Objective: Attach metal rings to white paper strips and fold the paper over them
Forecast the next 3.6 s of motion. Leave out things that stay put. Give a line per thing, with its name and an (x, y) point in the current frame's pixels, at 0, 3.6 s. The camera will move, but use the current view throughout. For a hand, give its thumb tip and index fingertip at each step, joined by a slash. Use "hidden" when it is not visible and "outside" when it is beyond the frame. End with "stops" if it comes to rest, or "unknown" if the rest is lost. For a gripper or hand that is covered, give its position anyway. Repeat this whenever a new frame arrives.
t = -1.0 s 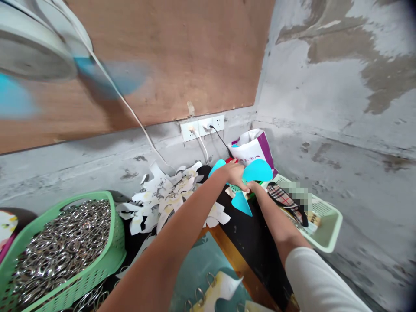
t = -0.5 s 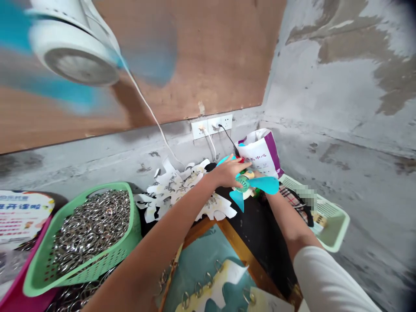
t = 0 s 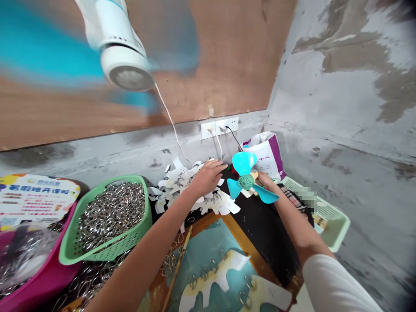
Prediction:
small turquoise fan: (246, 182) (274, 195)
left hand: (220, 173)/(227, 166) (250, 288)/(248, 267)

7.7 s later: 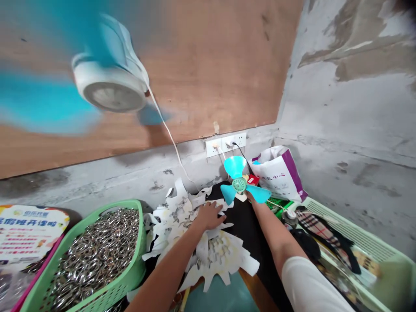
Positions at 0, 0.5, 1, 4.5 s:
left hand: (225, 216)/(223, 206) (221, 215)/(220, 204) (215, 206)/(212, 197) outside

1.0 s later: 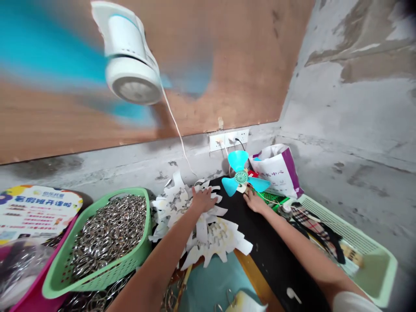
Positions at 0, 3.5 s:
left hand: (215, 198)/(213, 190) outside/(229, 300)

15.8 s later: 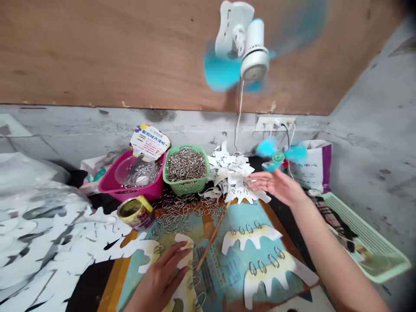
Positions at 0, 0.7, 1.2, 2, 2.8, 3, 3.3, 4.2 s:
white paper strip with metal rings: (274, 267) (274, 267) (274, 267) (263, 274) (251, 292) (250, 287) (250, 285) (253, 291)
left hand: (184, 268)/(191, 252) (191, 253)/(197, 242) (228, 243)/(227, 234) (223, 261)/(221, 262) (256, 292)/(243, 285) (258, 292)/(245, 285) (257, 292)/(246, 284) (226, 253)/(222, 250)

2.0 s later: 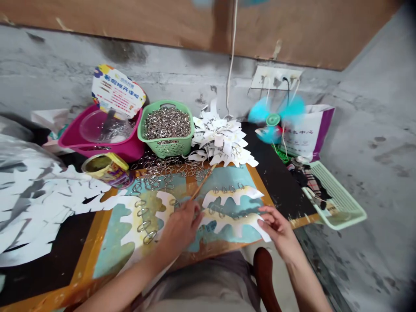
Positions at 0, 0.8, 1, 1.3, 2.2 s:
white paper strip with metal rings: (235, 223) (222, 236) (222, 232) (222, 231) (225, 235)
left hand: (201, 213)/(199, 214) (227, 236)/(218, 232) (229, 236)/(220, 231) (229, 236)/(221, 231) (204, 208)/(201, 205)
right hand: (259, 220)/(259, 210) (233, 245)/(237, 223) (237, 228)/(233, 224) (235, 229)/(230, 225) (237, 225)/(233, 230)

